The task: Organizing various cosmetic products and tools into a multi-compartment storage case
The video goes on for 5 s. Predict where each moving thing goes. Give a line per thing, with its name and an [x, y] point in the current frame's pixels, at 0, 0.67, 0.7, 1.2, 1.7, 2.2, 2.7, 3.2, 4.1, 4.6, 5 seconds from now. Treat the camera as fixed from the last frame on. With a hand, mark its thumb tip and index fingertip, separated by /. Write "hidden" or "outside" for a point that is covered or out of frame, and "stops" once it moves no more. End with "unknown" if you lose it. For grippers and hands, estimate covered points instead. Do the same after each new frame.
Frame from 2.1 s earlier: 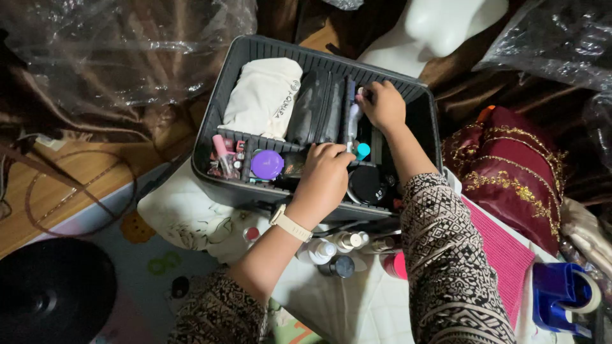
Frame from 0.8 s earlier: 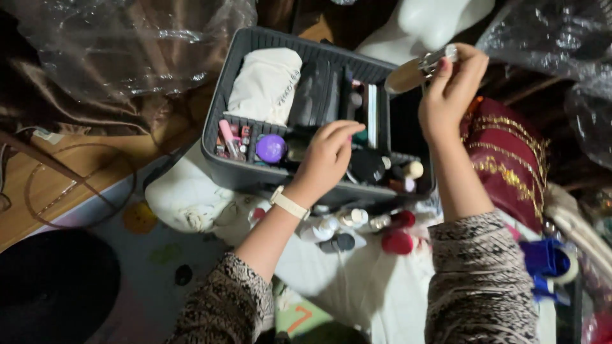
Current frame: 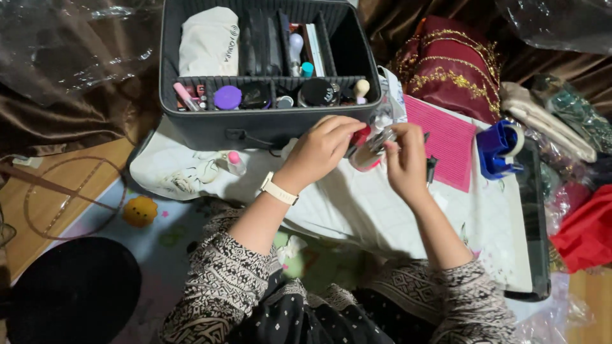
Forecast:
glass foundation bottle with silver pump: [371, 149] [351, 158] stops
left hand: [348, 134]/[362, 128] [325, 119]/[343, 117] [324, 119]/[342, 117] [302, 111]/[320, 107] [281, 104]/[298, 100] [290, 87]/[301, 85] [289, 79]/[298, 78] [291, 83]/[300, 79] [343, 121]/[355, 119] [349, 120]/[362, 118] [341, 115]/[355, 115]
right hand: [383, 140]/[389, 131] [350, 162]/[352, 153] [350, 162]/[351, 153] [359, 163]/[365, 142] [376, 131]/[368, 121] [317, 84]/[312, 66] [306, 90]/[303, 60] [312, 43]/[316, 44] [383, 152]/[389, 152] [363, 162]/[367, 156] [360, 170]/[364, 157]

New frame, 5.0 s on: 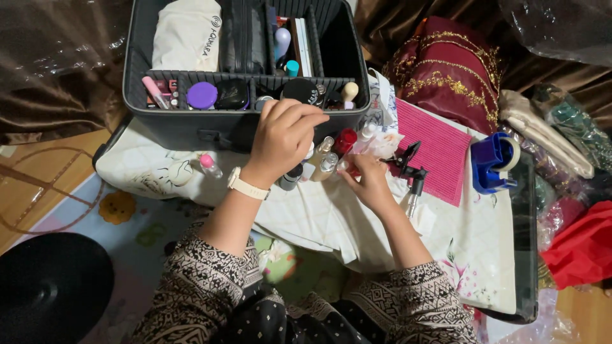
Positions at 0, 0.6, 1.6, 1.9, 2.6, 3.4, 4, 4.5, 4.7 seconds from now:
lavender bottle with rounded cap: [281, 41] [281, 41] [281, 41] [283, 38] [290, 12] [241, 169] [256, 167] [261, 170] [263, 171]
left hand: [310, 118]/[325, 119] [251, 96]/[268, 91] [262, 88]/[272, 79] [264, 90]/[274, 81] [256, 78]/[261, 57] [250, 179]/[261, 134] [255, 174]/[255, 148] [258, 178]/[255, 146] [253, 169]/[255, 149]
right hand: [340, 174]/[345, 160] [341, 174]/[348, 156] [296, 55]/[298, 30] [292, 56]/[294, 37] [307, 27]/[320, 2] [263, 170]/[259, 137] [308, 165]/[301, 156] [319, 179]/[312, 172] [319, 179]/[312, 174]

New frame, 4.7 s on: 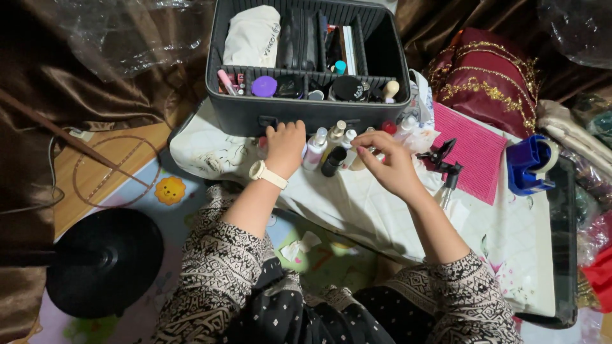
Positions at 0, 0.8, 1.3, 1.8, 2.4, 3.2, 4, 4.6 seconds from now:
teal bottle with turquoise cap: [339, 68] [339, 68] [339, 68] [339, 68] [342, 53] [340, 135] [306, 165] [304, 164]
left hand: [293, 152]/[297, 133] [300, 159]/[291, 137] [315, 78]/[320, 73] [312, 62]/[326, 56] [313, 66]/[325, 62] [298, 75]/[312, 72] [304, 81]/[319, 81] [306, 82]/[323, 83]
right hand: [358, 151]/[352, 146] [363, 143]/[358, 139] [362, 83]/[359, 79] [347, 62]/[339, 54] [347, 53]/[344, 39] [352, 133]/[353, 114] [308, 166]/[306, 152] [322, 153]/[320, 143]

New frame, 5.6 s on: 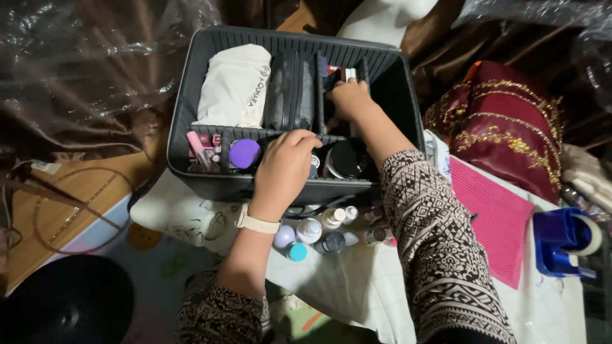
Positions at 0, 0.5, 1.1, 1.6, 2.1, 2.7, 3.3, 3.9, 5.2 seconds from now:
round black compact with white lettering: hidden hidden [365, 97] [387, 241] [328, 274] [313, 269] stops
concealer tube with cream cap: [330, 133] [330, 133] [330, 133] [330, 133] [330, 133] [330, 133] [330, 133] hidden [389, 146]
left hand: [306, 151]/[319, 146] [308, 151]/[320, 146] [312, 156]/[324, 150] [295, 170]/[316, 169] [295, 176]/[317, 181] [293, 172]/[310, 167] [297, 160]/[317, 160] [304, 143]/[321, 139] [296, 151]/[310, 149]
right hand: [337, 111]/[332, 103] [337, 101]/[338, 101] [379, 104]/[389, 90] [405, 236]/[403, 236] [340, 271]/[342, 268] [328, 268]/[331, 269] [380, 192]/[379, 186] [338, 97]/[336, 92] [419, 158]/[418, 135]

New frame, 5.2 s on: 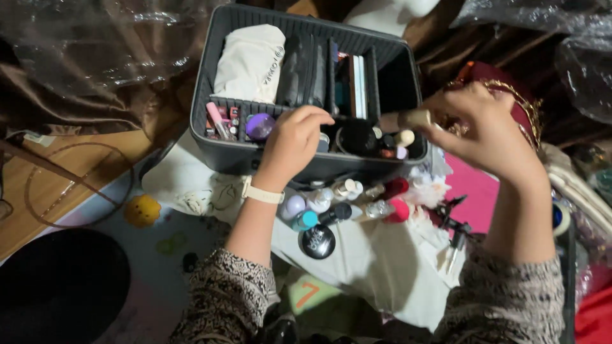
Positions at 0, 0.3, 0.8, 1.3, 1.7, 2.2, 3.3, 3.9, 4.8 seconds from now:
concealer tube with cream cap: [404, 120] [383, 236] [353, 234] stops
white cosmetic stick tube: hidden hidden hidden hidden hidden hidden hidden [354, 78] [359, 110]
left hand: [316, 125]/[329, 124] [318, 133]/[333, 130] [322, 134]/[342, 137] [313, 131]/[331, 132] [322, 126]/[339, 128] [328, 116]/[343, 108] [326, 118]/[337, 114] [326, 116]/[335, 104] [346, 134]/[344, 109]
right hand: [428, 135]/[428, 115] [393, 246]/[392, 228] [343, 239]/[350, 228] [357, 251]/[367, 227] [374, 149]/[373, 132] [341, 104]/[337, 91] [336, 115]/[335, 108] [364, 58]/[364, 67] [374, 115]/[365, 84]

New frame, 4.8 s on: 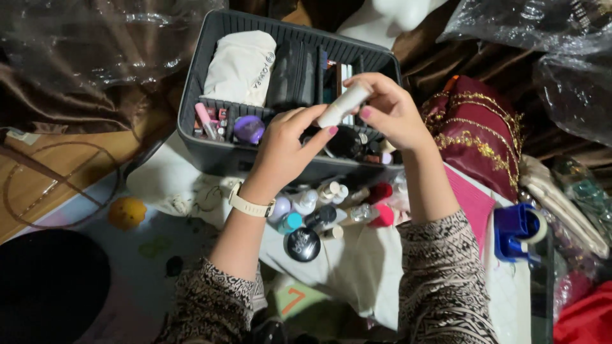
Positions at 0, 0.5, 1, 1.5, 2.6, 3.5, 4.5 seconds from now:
white cosmetic stick tube: [343, 105] [401, 225] [357, 231] hidden [355, 231] stops
left hand: [333, 131]/[331, 108] [385, 227]/[393, 213] [367, 203]/[374, 202] [406, 248]/[419, 249] [347, 275]/[371, 279] [287, 162]/[308, 138] [322, 161]/[337, 147]
right hand: [360, 114]/[352, 85] [384, 220]/[397, 208] [346, 237]/[354, 225] [349, 244]/[356, 235] [344, 109]/[337, 103] [337, 124]/[339, 119] [391, 118]/[396, 104]

